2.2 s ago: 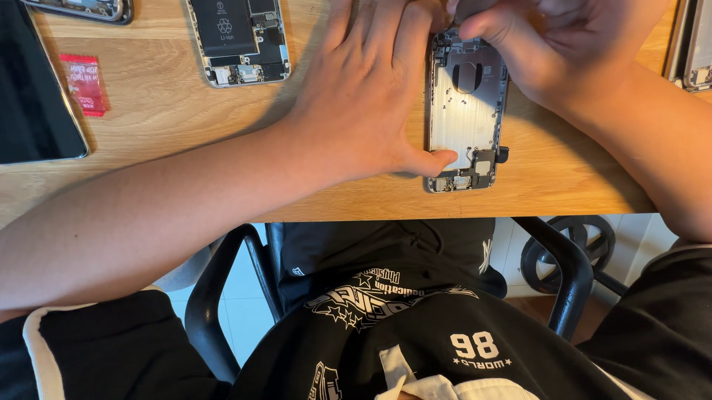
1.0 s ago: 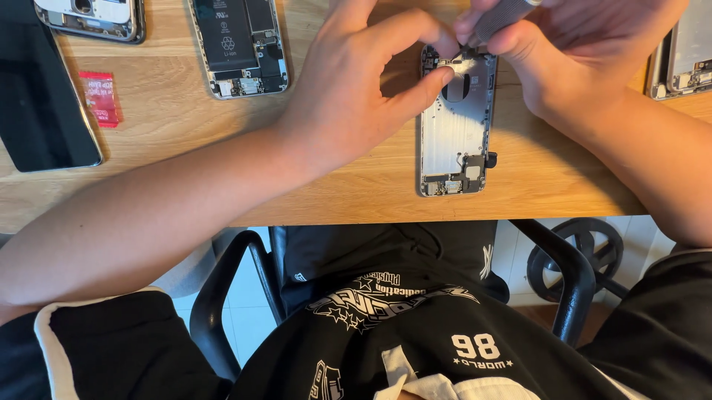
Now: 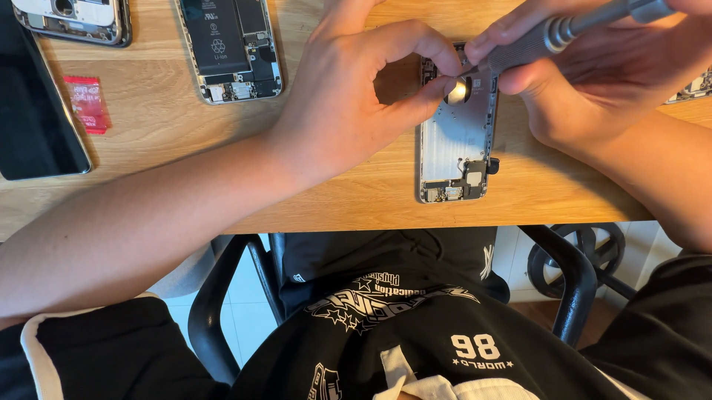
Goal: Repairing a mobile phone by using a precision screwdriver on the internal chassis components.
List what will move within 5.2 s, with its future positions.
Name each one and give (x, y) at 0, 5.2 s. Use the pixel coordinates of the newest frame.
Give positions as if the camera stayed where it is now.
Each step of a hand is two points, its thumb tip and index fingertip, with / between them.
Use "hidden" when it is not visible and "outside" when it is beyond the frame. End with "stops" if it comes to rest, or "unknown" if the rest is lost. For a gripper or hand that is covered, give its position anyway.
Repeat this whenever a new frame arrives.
left hand: (447, 79)/(445, 78) (449, 138)/(405, 30)

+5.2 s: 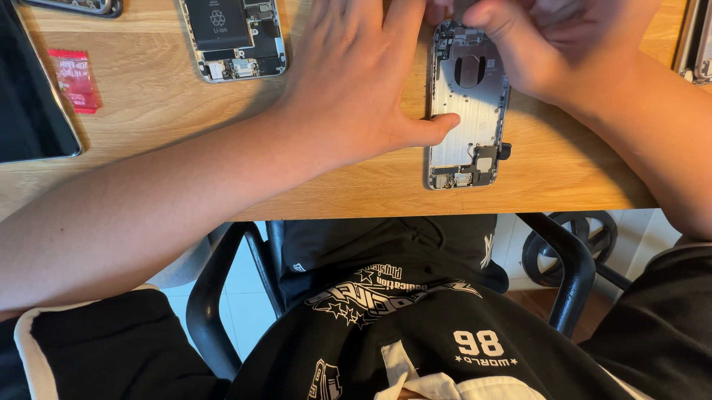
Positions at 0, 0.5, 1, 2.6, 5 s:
left hand: (454, 121)/(412, 3) (462, 68)/(442, 20) (458, 52)/(455, 45) (453, 54)/(446, 66) (448, 130)/(416, 11)

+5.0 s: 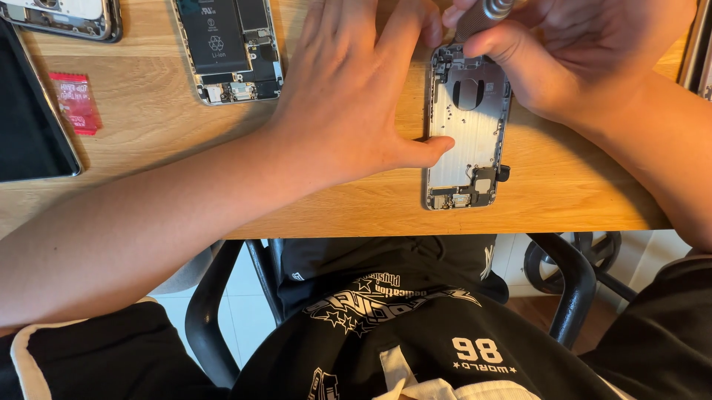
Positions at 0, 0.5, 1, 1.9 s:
left hand: (445, 147)/(411, 33) (446, 148)/(413, 30) (466, 95)/(441, 36) (461, 68)/(449, 67)

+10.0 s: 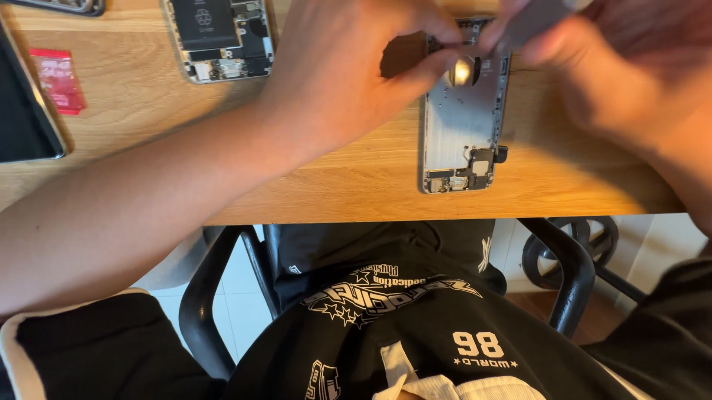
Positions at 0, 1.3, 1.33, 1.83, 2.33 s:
gray precision screwdriver: (536, 20) (567, 41) (568, 39) (557, 39) (579, 15)
left hand: (456, 50)/(458, 44) (463, 87)/(465, 74) (464, 87)/(465, 75) (466, 76)/(474, 70) (462, 191)/(483, 3)
right hand: (504, 35)/(499, 52) (509, 47)/(519, 45) (508, 48)/(522, 46) (504, 45)/(507, 44) (554, 46)/(554, 27)

